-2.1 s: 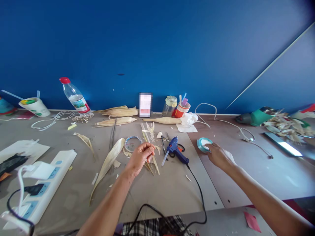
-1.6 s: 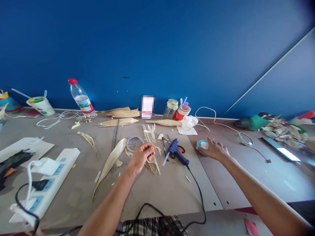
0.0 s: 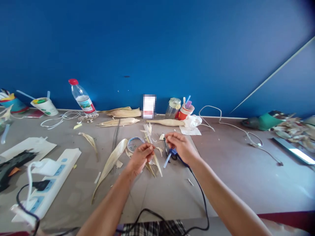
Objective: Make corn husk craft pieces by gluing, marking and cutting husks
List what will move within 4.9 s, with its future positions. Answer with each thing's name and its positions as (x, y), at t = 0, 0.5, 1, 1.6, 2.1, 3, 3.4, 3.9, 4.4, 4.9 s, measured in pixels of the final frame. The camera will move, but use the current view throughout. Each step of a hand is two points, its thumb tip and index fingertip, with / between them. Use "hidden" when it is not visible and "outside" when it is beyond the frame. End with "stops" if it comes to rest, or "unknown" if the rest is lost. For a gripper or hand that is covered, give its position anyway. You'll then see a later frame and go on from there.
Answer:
corn husk flower on wire stem: (148, 136) (152, 136) (154, 137) (157, 138) (159, 139) (162, 140) (162, 139) (158, 137) stops
left hand: (154, 146)/(154, 149) (157, 149)/(156, 148) (159, 151)/(158, 152) (159, 149)/(157, 152) (158, 151)/(157, 154) (159, 153)/(158, 156) (160, 153)/(159, 157) (158, 151)/(157, 154) stops
right hand: (167, 135)/(165, 135) (159, 143)/(155, 143) (156, 144)/(156, 147) (164, 138)/(161, 132) (166, 138)/(165, 137) (170, 137)/(166, 131) (172, 138)/(171, 138) (172, 137)/(171, 135) (169, 139)/(166, 132) (170, 142)/(169, 144)

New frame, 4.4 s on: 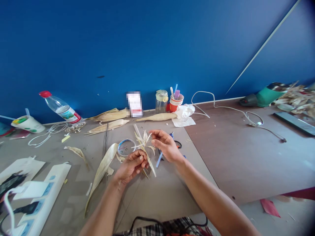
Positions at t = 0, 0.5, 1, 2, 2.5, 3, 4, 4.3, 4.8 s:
corn husk flower on wire stem: (143, 142) (142, 141) (141, 140) (145, 142) (142, 145) (141, 147) (139, 147) stops
left hand: (144, 155)/(145, 159) (143, 156)/(143, 158) (142, 155)/(143, 158) (144, 157)/(146, 160) (140, 158)/(144, 156) (142, 154)/(142, 152) (142, 150)/(142, 154) (141, 150)/(141, 153) (140, 150)/(140, 155)
right hand: (151, 141)/(150, 133) (152, 145)/(153, 146) (150, 149)/(151, 152) (152, 141)/(149, 142) (149, 147)/(146, 148) (147, 147)/(145, 150) (144, 151)/(140, 154) (143, 153)/(138, 156) (145, 155)/(141, 157)

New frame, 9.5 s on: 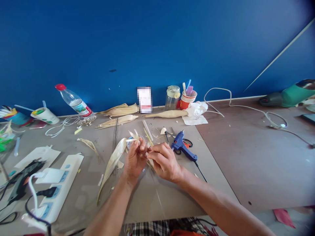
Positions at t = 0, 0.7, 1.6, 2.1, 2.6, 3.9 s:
corn husk flower on wire stem: (136, 139) (149, 140) (150, 141) (148, 139) stops
left hand: (140, 142)/(142, 142) (149, 144)/(150, 152) (152, 145)/(151, 155) (149, 144)/(154, 146) stops
right hand: (154, 155)/(148, 156) (156, 146)/(156, 149) (157, 145)/(156, 148) (160, 143)/(160, 141) (162, 144)/(159, 148) (189, 147)/(192, 151)

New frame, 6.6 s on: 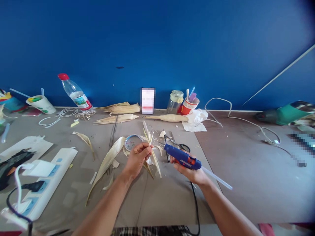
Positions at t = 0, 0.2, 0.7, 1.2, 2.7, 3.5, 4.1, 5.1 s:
blue hot glue gun: (182, 158) (179, 159) (175, 162) (173, 163) (173, 163) stops
right hand: (174, 164)/(173, 161) (171, 166)/(172, 164) (169, 167)/(172, 167) stops

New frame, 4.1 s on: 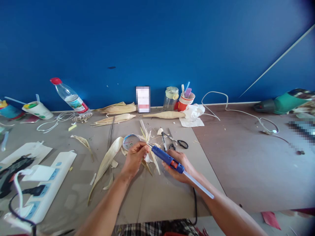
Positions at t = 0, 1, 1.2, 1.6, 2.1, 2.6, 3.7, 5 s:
blue hot glue gun: (168, 160) (167, 160) (171, 158) (176, 147) (177, 151) (179, 154) stops
right hand: (165, 164)/(169, 163) (166, 164)/(168, 163) (167, 163)/(170, 161) (182, 158)/(176, 145) (180, 158)/(181, 151) (189, 145)/(186, 139) (181, 126)/(174, 126) (157, 153)/(146, 143)

